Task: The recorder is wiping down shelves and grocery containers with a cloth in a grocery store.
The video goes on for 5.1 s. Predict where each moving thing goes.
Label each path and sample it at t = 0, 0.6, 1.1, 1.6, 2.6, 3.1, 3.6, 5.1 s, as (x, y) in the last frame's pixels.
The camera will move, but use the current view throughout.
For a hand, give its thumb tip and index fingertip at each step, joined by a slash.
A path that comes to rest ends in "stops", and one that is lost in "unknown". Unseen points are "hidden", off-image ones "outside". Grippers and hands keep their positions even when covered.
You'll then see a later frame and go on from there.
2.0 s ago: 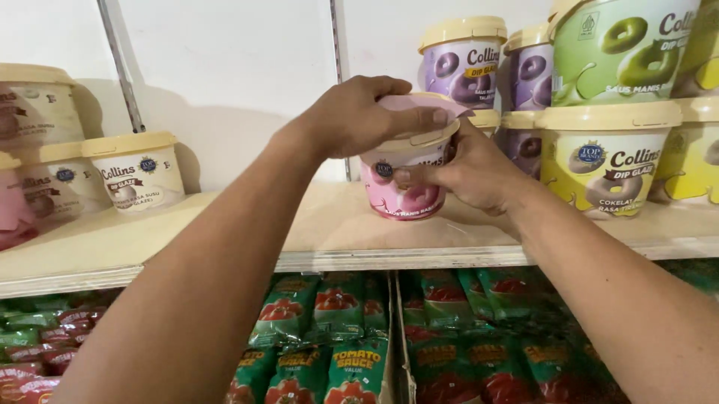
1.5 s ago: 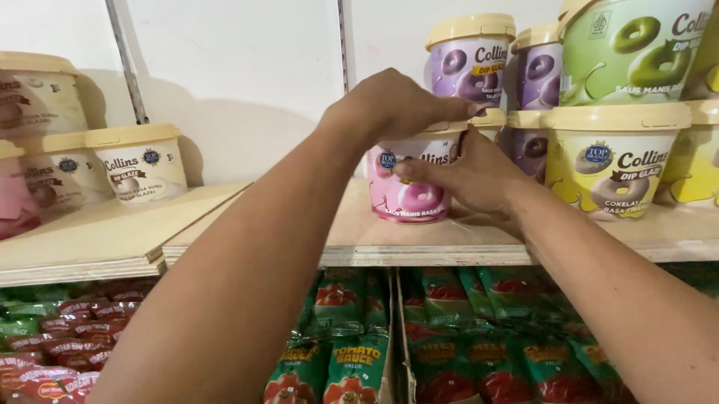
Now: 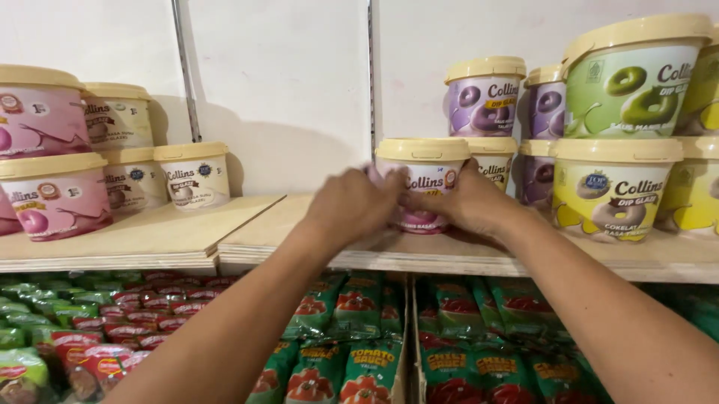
small pink Collins glaze tub: (424, 184) (393, 183) (351, 184) (174, 128) (132, 105) (135, 105) (147, 106) (149, 102)
pink wiping cloth: (376, 180) (326, 160) (247, 163) (164, 157) (167, 192) (168, 204) (176, 199) (204, 194)
left hand: (410, 169)/(381, 189) (394, 171)/(394, 165) (274, 173)/(259, 185) (198, 182)/(209, 161) (171, 214)/(161, 209) (171, 214)/(158, 204) (175, 200)/(162, 195) (207, 174)/(232, 196)
right hand: (409, 198)/(415, 169) (389, 189)/(443, 172) (341, 191)/(380, 175) (197, 135)/(247, 119) (128, 104)/(168, 104) (135, 114)/(168, 107) (149, 154)/(211, 122) (218, 202)/(271, 177)

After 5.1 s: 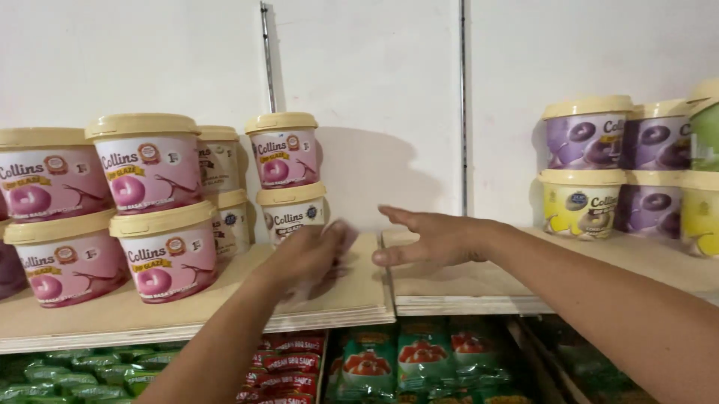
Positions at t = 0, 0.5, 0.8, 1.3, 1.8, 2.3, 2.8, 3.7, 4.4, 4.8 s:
pink wiping cloth: (337, 241) (519, 249) (437, 177) (489, 293) (543, 264) (479, 269) (422, 266) hidden (504, 190) (520, 162)
small purple Collins glaze tub: (588, 132) (588, 132) (588, 132) (588, 132) (588, 132) (588, 132) (588, 132) (586, 133) (472, 187) (477, 202)
left hand: (348, 221)/(358, 241) (445, 256)/(394, 263) (412, 237)/(366, 233) (415, 233)/(380, 234) (417, 235)/(374, 239) (415, 229)/(370, 228) (389, 204)/(365, 218) (415, 238)/(373, 244) (492, 220)/(416, 179) (499, 236)/(426, 176)
right hand: (377, 251)/(393, 219) (520, 253)/(500, 249) (448, 190)/(443, 202) (506, 307)/(456, 288) (565, 260)/(568, 272) (499, 232)/(469, 263) (422, 239)/(410, 265) (537, 157)/(609, 118) (465, 240)/(486, 153) (528, 172)/(502, 136)

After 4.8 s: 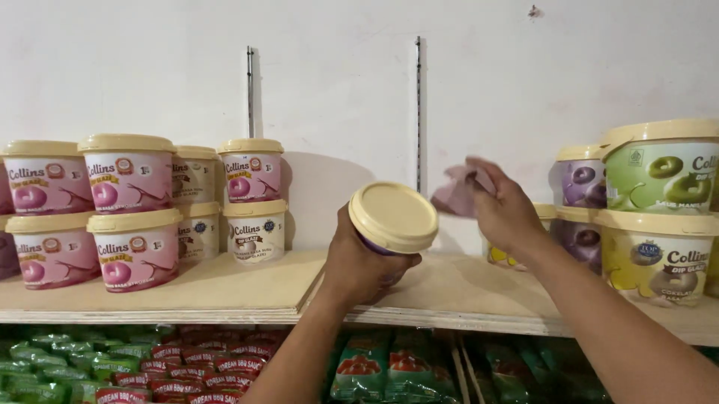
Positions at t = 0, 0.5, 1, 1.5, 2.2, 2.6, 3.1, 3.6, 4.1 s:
pink wiping cloth: (457, 193) (434, 247) (420, 201) (414, 175) (446, 238) (405, 231) (488, 175) (488, 193) (437, 250)
small purple Collins glaze tub: (391, 224) (412, 236) (409, 233) (409, 234) (424, 242) (413, 234) (436, 243) (438, 218) (407, 186)
left hand: (417, 256)/(365, 201) (430, 279)/(384, 200) (427, 274)/(379, 196) (428, 272)/(380, 197) (432, 281)/(392, 202) (429, 268)/(380, 200) (440, 240)/(407, 204) (421, 202)/(410, 191) (408, 165)/(361, 171)
right hand: (462, 203)/(444, 170) (452, 260)/(419, 263) (423, 212)/(434, 190) (412, 197)/(425, 201) (481, 254)/(462, 250) (423, 226)/(405, 224) (477, 193)/(468, 163) (481, 221)/(452, 229) (444, 258)/(425, 249)

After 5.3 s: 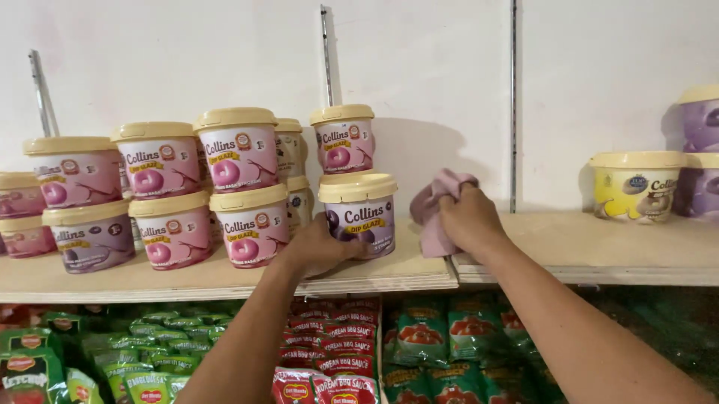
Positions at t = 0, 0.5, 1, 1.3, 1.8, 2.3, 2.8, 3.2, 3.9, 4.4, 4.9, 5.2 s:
pink wiping cloth: (440, 211) (446, 215) (438, 214) (429, 217) (420, 221) (420, 223) (424, 215) (460, 212) (506, 251) (443, 241) (618, 165) (620, 151)
small purple Collins glaze tub: (359, 217) (349, 217) (347, 216) (345, 216) (346, 215) (344, 215) (343, 214) (344, 221) stops
small yellow Collins glaze tub: (636, 186) (636, 186) (636, 186) (636, 186) (636, 186) (636, 186) (636, 186) (636, 186) (636, 186) (636, 186) (624, 193) (620, 184)
left hand: (369, 253)/(343, 223) (367, 256)/(335, 237) (364, 258)/(348, 238) (363, 258)/(349, 239) (359, 257)/(343, 246) (360, 255)/(344, 243) (359, 258)/(332, 240) (409, 275)/(363, 281) (483, 190)/(448, 199) (490, 204)/(465, 198) (573, 235)/(527, 262) (603, 242)/(542, 231)
right hand: (441, 201)/(436, 197) (442, 209)/(448, 201) (435, 212)/(436, 207) (428, 215)/(425, 204) (424, 223)/(430, 230) (426, 226)/(432, 229) (433, 223)/(421, 196) (480, 219)/(465, 210) (533, 252)/(495, 246) (478, 251)/(452, 252) (620, 189)/(637, 147) (626, 182)/(636, 150)

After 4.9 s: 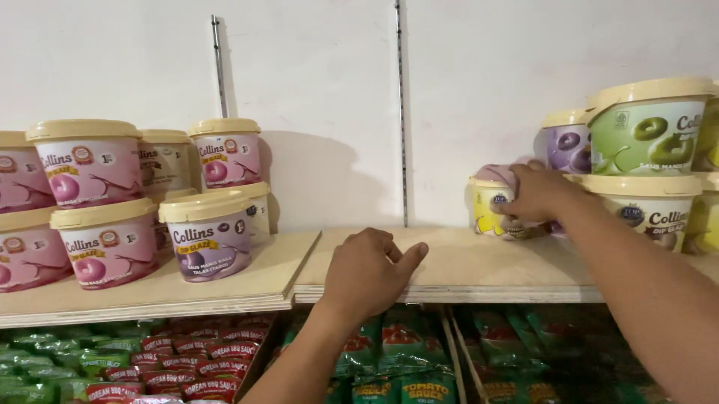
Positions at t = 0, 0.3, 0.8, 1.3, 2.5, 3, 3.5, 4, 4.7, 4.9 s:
pink wiping cloth: (498, 180) (493, 167) (460, 120) (509, 196) (461, 177) (455, 225) (401, 205) (414, 192) (309, 241) (280, 254)
small yellow Collins glaze tub: (504, 206) (497, 198) (427, 215) (413, 183) (413, 177) (381, 166) (441, 217) (389, 188) (232, 149) (207, 147)
left hand: (421, 249)/(386, 274) (455, 255)/(414, 243) (451, 245)/(386, 197) (433, 224)/(378, 157) (435, 162)/(423, 167) (383, 148)/(380, 149) (437, 252)/(416, 185) (429, 233)/(370, 153) (240, 138)/(242, 126) (210, 137)/(215, 123)
right hand: (498, 203)/(514, 163) (497, 196)/(508, 167) (460, 146)/(456, 143) (524, 164)/(509, 189) (474, 167)/(463, 140) (463, 241)/(446, 227) (430, 138)/(440, 112) (398, 151)/(398, 122) (309, 224)/(310, 223) (269, 246)/(276, 252)

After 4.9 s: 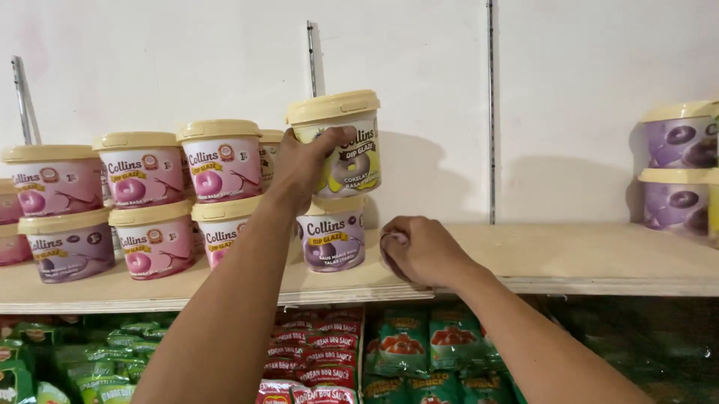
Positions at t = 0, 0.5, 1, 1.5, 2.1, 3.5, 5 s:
pink wiping cloth: (393, 249) (390, 248) (392, 247) (394, 248) (494, 221) (685, 267) (526, 225)
small yellow Collins glaze tub: (337, 144) (320, 150) (319, 149) (322, 150) (337, 146) stops
left hand: (348, 132)/(339, 120) (313, 137)/(329, 137) (329, 167)/(317, 155) (332, 173)/(318, 165) (491, 245)/(482, 202) (573, 241)/(526, 241) (564, 221)/(528, 206)
right hand: (385, 240)/(386, 247) (371, 260)/(376, 257) (373, 261)/(381, 255) (380, 262)/(384, 251) (501, 211)/(498, 193) (695, 239)/(656, 252) (528, 219)/(514, 222)

